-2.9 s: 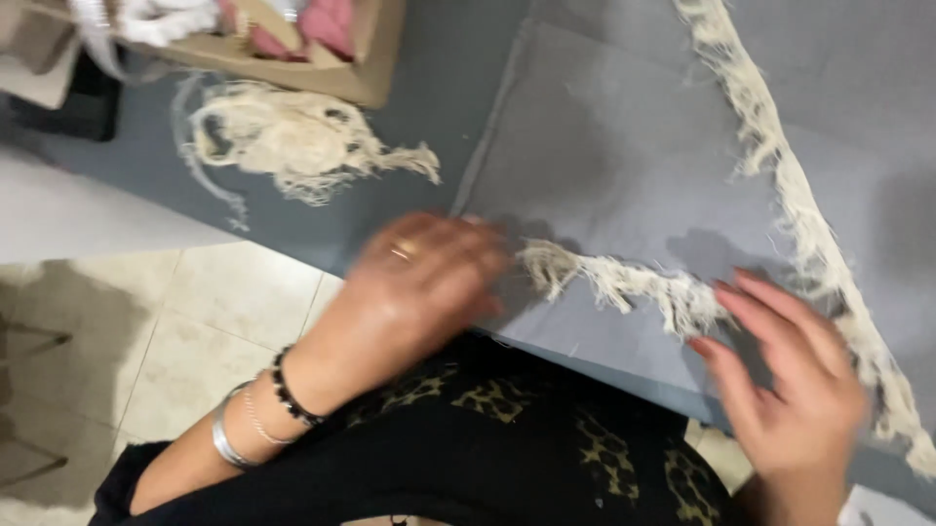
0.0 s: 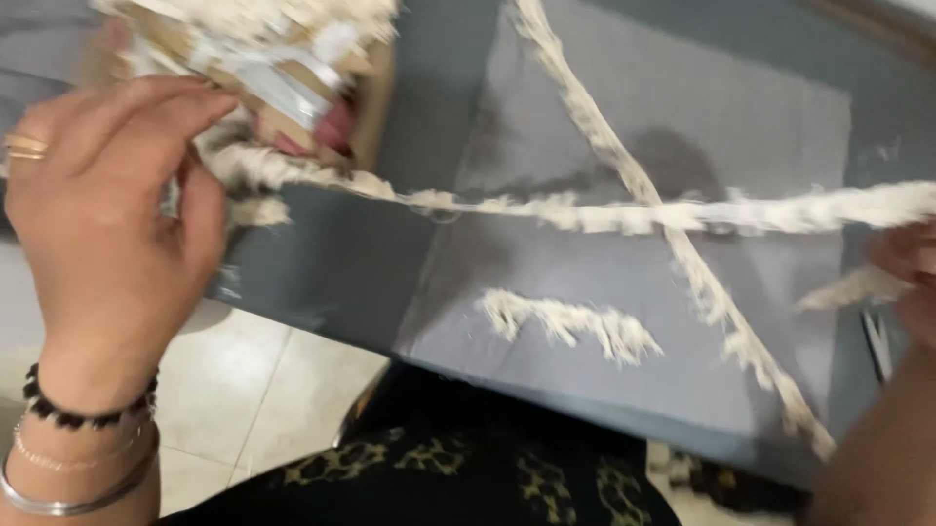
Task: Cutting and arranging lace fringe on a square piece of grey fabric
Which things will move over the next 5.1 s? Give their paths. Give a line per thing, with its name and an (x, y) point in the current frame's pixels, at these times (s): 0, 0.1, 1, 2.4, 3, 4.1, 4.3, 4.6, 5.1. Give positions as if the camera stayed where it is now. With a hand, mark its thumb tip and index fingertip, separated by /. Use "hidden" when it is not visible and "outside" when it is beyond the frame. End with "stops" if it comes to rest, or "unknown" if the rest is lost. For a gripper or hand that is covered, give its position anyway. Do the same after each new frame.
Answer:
long twisted cream lace fringe: (468, 207) (477, 243) (462, 323) (567, 275) (608, 293) (592, 244) (592, 245) (588, 263) (549, 283)
left hand: (174, 163)/(228, 101) (361, 199)/(415, 149) (461, 316)/(463, 313) (610, 267)/(631, 267) (663, 267)/(691, 265) (590, 233)/(632, 209) (590, 260)/(601, 254) (570, 267)/(602, 262) (536, 307)/(564, 263)

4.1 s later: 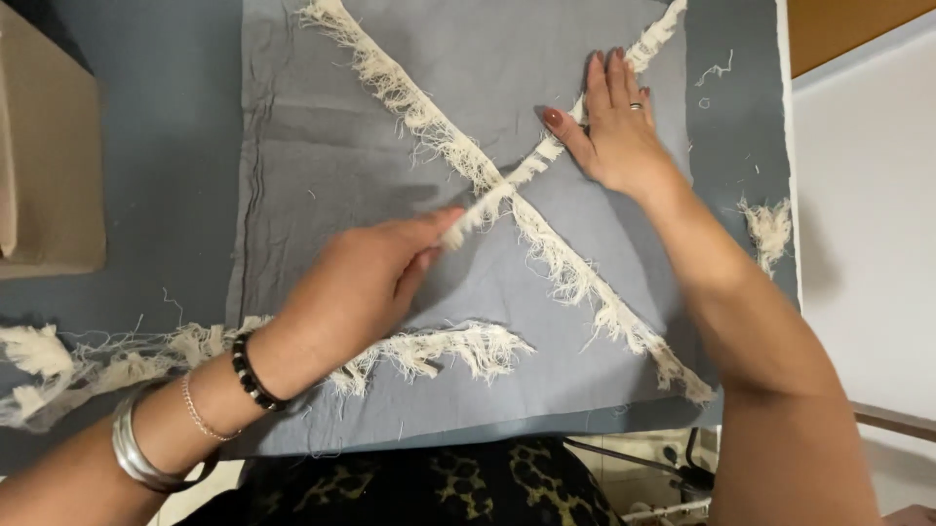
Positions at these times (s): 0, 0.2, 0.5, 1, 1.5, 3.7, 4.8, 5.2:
long twisted cream lace fringe: (446, 241) (446, 243) (444, 267) (401, 307) (370, 359) (264, 360) (321, 343) (327, 340)
short cream lace fringe piece: (431, 351) (431, 351) (431, 351) (431, 351) (431, 351) (431, 351) (431, 351) (411, 346)
left hand: (420, 255)/(464, 212) (431, 282)/(441, 274) (413, 295)/(447, 280) (375, 362)/(394, 303) (345, 402)/(357, 399) outside (287, 356)/(293, 355) (294, 361)/(299, 364)
right hand: (550, 113)/(598, 58) (554, 115)/(600, 57) (555, 114)/(607, 46) (494, 184)/(531, 104) (496, 184)/(528, 106) (528, 165)/(542, 107) (497, 199)/(525, 120) (450, 348)/(453, 330)

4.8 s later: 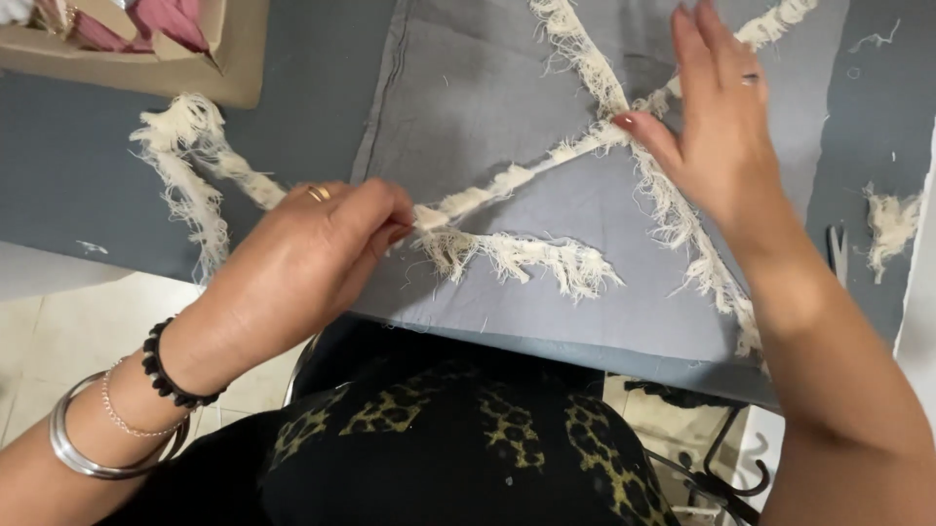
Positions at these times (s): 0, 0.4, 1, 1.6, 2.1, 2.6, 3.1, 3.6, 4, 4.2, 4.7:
long twisted cream lace fringe: (424, 219) (432, 216) (473, 286) (467, 281) (467, 279) (513, 256) (490, 270) (411, 236) (383, 230) (346, 210) (136, 138)
short cream lace fringe piece: (519, 259) (495, 255) (568, 294) (628, 245) (594, 165) (566, 183) (566, 303) (464, 260) (415, 275) hidden hidden
left hand: (389, 225)/(397, 224) (398, 230)/(402, 233) (436, 324)/(454, 320) (433, 318)/(443, 309) (425, 312)/(442, 298) (470, 295)/(500, 284) (506, 334)/(531, 293) (408, 258)/(378, 193) (353, 228)/(363, 209) (364, 255)/(345, 145) (44, 178)/(96, 108)
right hand: (619, 119)/(669, 36) (531, 269)/(537, 252) (605, 310)/(596, 291) (714, 207)/(666, 205) (700, 92)/(676, 77) (611, 146)/(605, 123) (458, 419)/(456, 394) (505, 236)/(475, 185) (433, 240)/(426, 222) (355, 216)/(339, 193) (421, 275)/(394, 243)

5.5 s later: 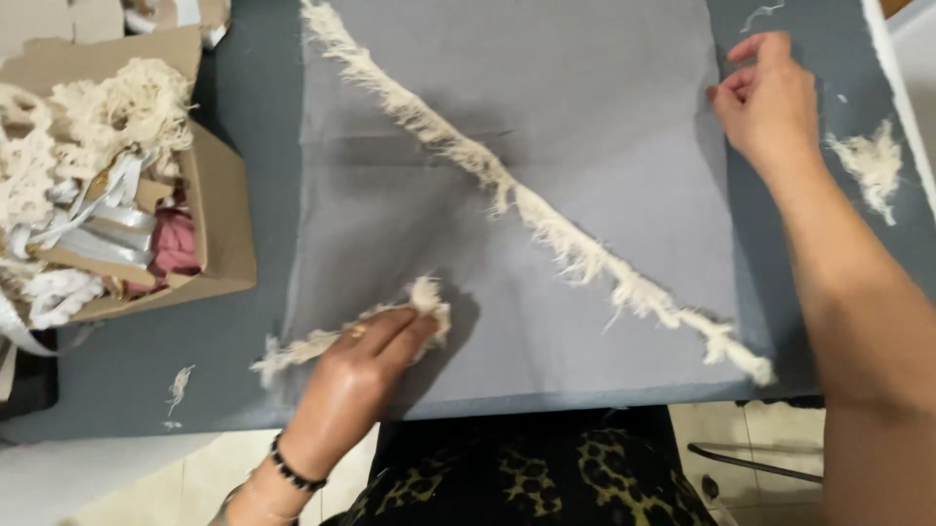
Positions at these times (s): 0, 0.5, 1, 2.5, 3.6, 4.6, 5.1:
cream lace fringe strip: (512, 193) (512, 193) (512, 193) (589, 173) (558, 132) (569, 77) (595, 177)
long twisted cream lace fringe: (395, 319) (450, 326) (166, 86) (278, 85) stops
square of grey fabric: (515, 175) (550, 173) stops
left hand: (409, 346)/(434, 321) (427, 343)/(450, 337) (157, 106)/(168, 130) (413, 155)/(389, 177) (366, 115)/(364, 119) (353, 87)/(349, 94) (377, 172)/(372, 185)
right hand: (723, 91)/(740, 61) (720, 98)/(749, 64) (695, 189)/(680, 182) (841, 130)/(835, 136) (768, 96)/(773, 98) (855, 53)/(853, 54) (878, 120)/(871, 121)

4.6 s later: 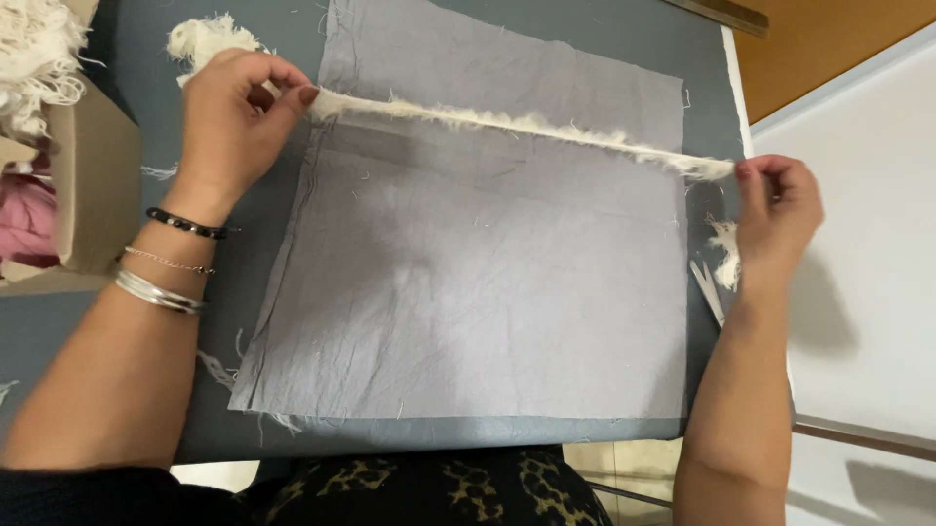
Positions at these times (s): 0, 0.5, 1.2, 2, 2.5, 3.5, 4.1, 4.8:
cream lace fringe strip: (519, 127) (535, 228) (513, 184) (507, 183) (511, 188) (509, 190) (509, 194) (515, 196)
left hand: (311, 88)/(305, 95) (327, 187)/(317, 199) (314, 137)/(309, 142) (321, 142)/(310, 142) (321, 132)/(344, 102) (502, 185)/(515, 191) (495, 190)/(506, 194) (490, 191)/(497, 201)
right hand: (747, 170)/(746, 170) (756, 225)/(752, 225) (695, 198)/(699, 197) (692, 203)/(696, 207) (686, 188)/(673, 175) (553, 234)/(526, 247) (546, 224)/(537, 216) (605, 268)/(601, 286)

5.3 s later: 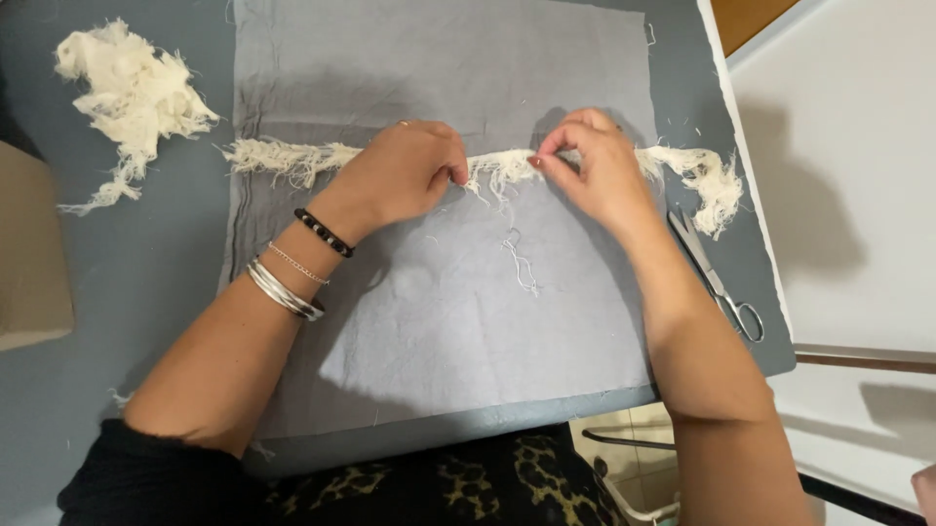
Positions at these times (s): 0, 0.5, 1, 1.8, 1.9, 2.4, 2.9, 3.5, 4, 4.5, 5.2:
cream lace fringe strip: (471, 167) (476, 174) (474, 166) (458, 136) (454, 126) (450, 112) (446, 191) (444, 168) (449, 165) (470, 166) (470, 166)
left hand: (448, 174)/(452, 187) (403, 130)/(415, 116) (269, 159)/(258, 144) (217, 128)/(202, 119) (198, 111)/(193, 94) (175, 95)/(177, 97) (209, 180)/(206, 195) (227, 150)/(223, 158) (228, 150)/(220, 152) (142, 111)/(131, 101) (169, 92)/(148, 99)
right hand: (540, 163)/(547, 154) (630, 130)/(614, 122) (667, 164)/(676, 164) (700, 122)/(705, 117) (713, 109)/(720, 107) (734, 103)/(739, 98) (688, 166)/(687, 173) (649, 157)/(665, 167) (653, 154)/(665, 163) (704, 126)/(710, 115) (766, 78)/(781, 122)

